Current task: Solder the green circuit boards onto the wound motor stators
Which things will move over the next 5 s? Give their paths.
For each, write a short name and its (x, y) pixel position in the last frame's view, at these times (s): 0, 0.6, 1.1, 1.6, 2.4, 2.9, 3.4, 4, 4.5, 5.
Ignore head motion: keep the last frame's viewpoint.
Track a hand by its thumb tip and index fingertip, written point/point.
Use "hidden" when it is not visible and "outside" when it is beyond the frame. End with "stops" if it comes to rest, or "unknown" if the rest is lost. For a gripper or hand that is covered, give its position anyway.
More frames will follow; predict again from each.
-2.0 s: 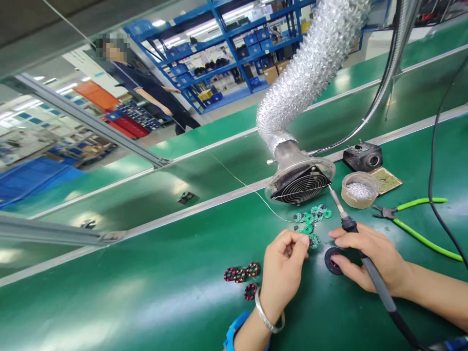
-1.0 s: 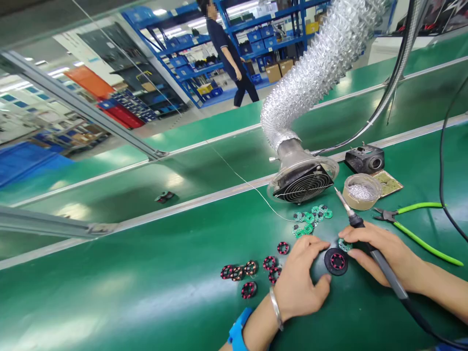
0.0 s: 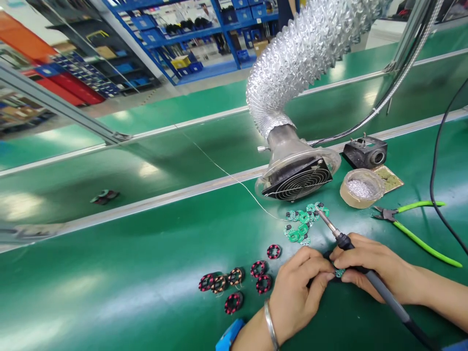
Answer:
soldering iron: (362, 265) (366, 283) (398, 270) (431, 231) (384, 273) (384, 276) (430, 237) (405, 296) (404, 330) (400, 328)
green-handled cutters: (409, 220) (409, 220) (409, 220) (409, 220) (368, 273) (368, 276) (407, 228) (413, 228) stops
right hand: (348, 274)/(337, 269) (353, 284)/(335, 283) (380, 267)/(366, 264) (397, 236)/(403, 210) (365, 274)/(358, 263) (367, 278)/(358, 267) (399, 237)/(403, 219) (395, 296)/(371, 272) (393, 314)/(373, 317) (393, 321)/(373, 322)

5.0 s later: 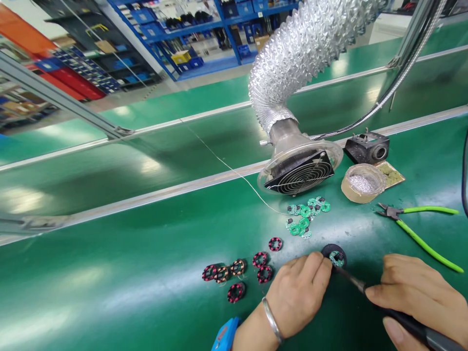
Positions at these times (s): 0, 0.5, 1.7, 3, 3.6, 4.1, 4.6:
soldering iron: (399, 315) (405, 276) (361, 278) (402, 300) (408, 278) (373, 263) (365, 270)
left hand: (325, 272)/(332, 265) (327, 272)/(331, 267) (323, 268)/(326, 274) (326, 268)/(327, 275) (326, 269)/(326, 274) (338, 274)/(338, 260) (329, 269)/(329, 277)
right hand: (392, 308)/(372, 309) (379, 268)/(362, 250) (346, 272)/(329, 270) (386, 293)/(366, 289) (410, 288)/(389, 272) (356, 257)/(344, 255) (348, 264)/(333, 264)

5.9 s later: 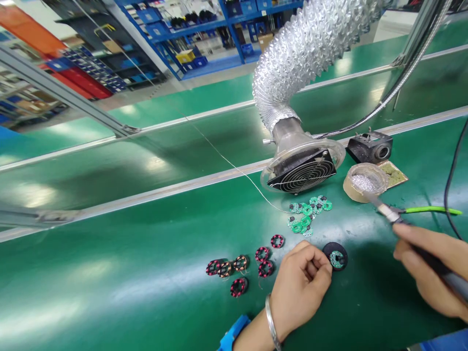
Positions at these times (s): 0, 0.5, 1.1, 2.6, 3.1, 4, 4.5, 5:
soldering iron: (422, 252) (436, 237) (392, 281) (410, 290) (397, 297) (404, 285) (406, 288) (401, 296)
green-handled cutters: (414, 214) (414, 225) (374, 280) (420, 222) stops
right hand: (403, 251)/(390, 235) (418, 238)/(408, 224) (377, 283)/(365, 272) (403, 296)/(378, 275) (389, 297)/(369, 292) (400, 293)/(379, 274) (395, 293)/(376, 275) unknown

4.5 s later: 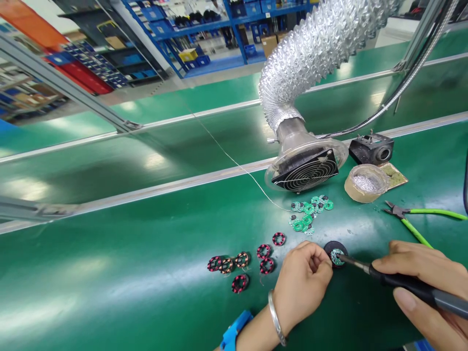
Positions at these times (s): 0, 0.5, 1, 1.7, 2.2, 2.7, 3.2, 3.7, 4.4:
soldering iron: (406, 283) (402, 290) (397, 299) (405, 296) (362, 270) (376, 264) (366, 264) (374, 267) (371, 263)
black round holding fixture: (336, 254) (336, 254) (336, 254) (336, 254) (336, 254) (336, 254) (336, 254) (336, 254) (353, 260)
left hand: (324, 264)/(328, 272) (322, 267)/(328, 272) (322, 266)/(328, 272) (323, 265)/(328, 272) (324, 263)/(326, 273) (334, 264)/(340, 265) (331, 269)/(341, 265) (330, 266)/(338, 250) (336, 268)/(341, 271)

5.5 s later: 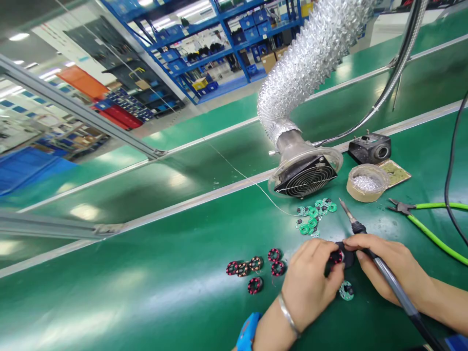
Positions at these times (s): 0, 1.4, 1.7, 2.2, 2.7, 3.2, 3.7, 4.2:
soldering iron: (377, 258) (372, 242) (374, 237) (367, 243) (369, 245) (375, 257) (385, 245) (365, 258)
round green circuit board: hidden hidden hidden (310, 228) (312, 238) (332, 250) (346, 237) (341, 260)
red and black wound stator: (336, 256) (345, 256) (342, 256) (342, 256) (342, 256) (342, 256) (342, 256) hidden
left hand: (335, 262)/(338, 251) (346, 266)/(349, 268) (325, 256)/(332, 263) (311, 239)/(314, 228) (310, 236)/(307, 231) (337, 256)/(330, 242) (330, 257)/(334, 241) (326, 271)/(339, 276)
right hand: (362, 253)/(347, 247) (354, 239)/(348, 239) (355, 236)/(349, 234) (352, 240)/(343, 238) (351, 241)/(341, 236) (350, 250)/(343, 250) (357, 245)/(350, 239) (352, 261)/(338, 259)

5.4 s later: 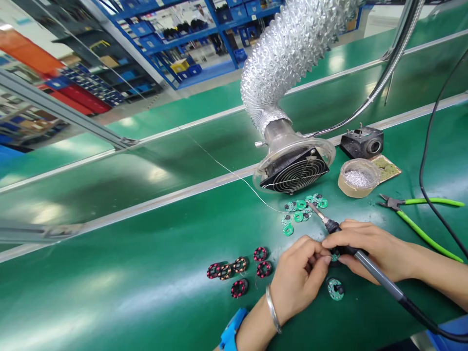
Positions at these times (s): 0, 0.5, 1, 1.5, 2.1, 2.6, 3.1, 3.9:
soldering iron: (355, 252) (360, 268) (392, 297) (385, 302) (393, 302) (351, 259) (354, 254) (358, 259)
left hand: (324, 257)/(327, 263) (319, 256)/(323, 263) (319, 259)/(323, 264) (317, 258)/(323, 263) (318, 259)/(323, 262) (316, 263)/(323, 268) (327, 261)/(324, 269) (325, 262)/(322, 266)
right hand: (345, 255)/(323, 247) (347, 261)/(328, 263) (383, 287)/(357, 276) (373, 297)/(355, 291) (386, 299)/(366, 290) (339, 251)/(317, 252) (338, 251)/(325, 251) (347, 256)/(328, 254)

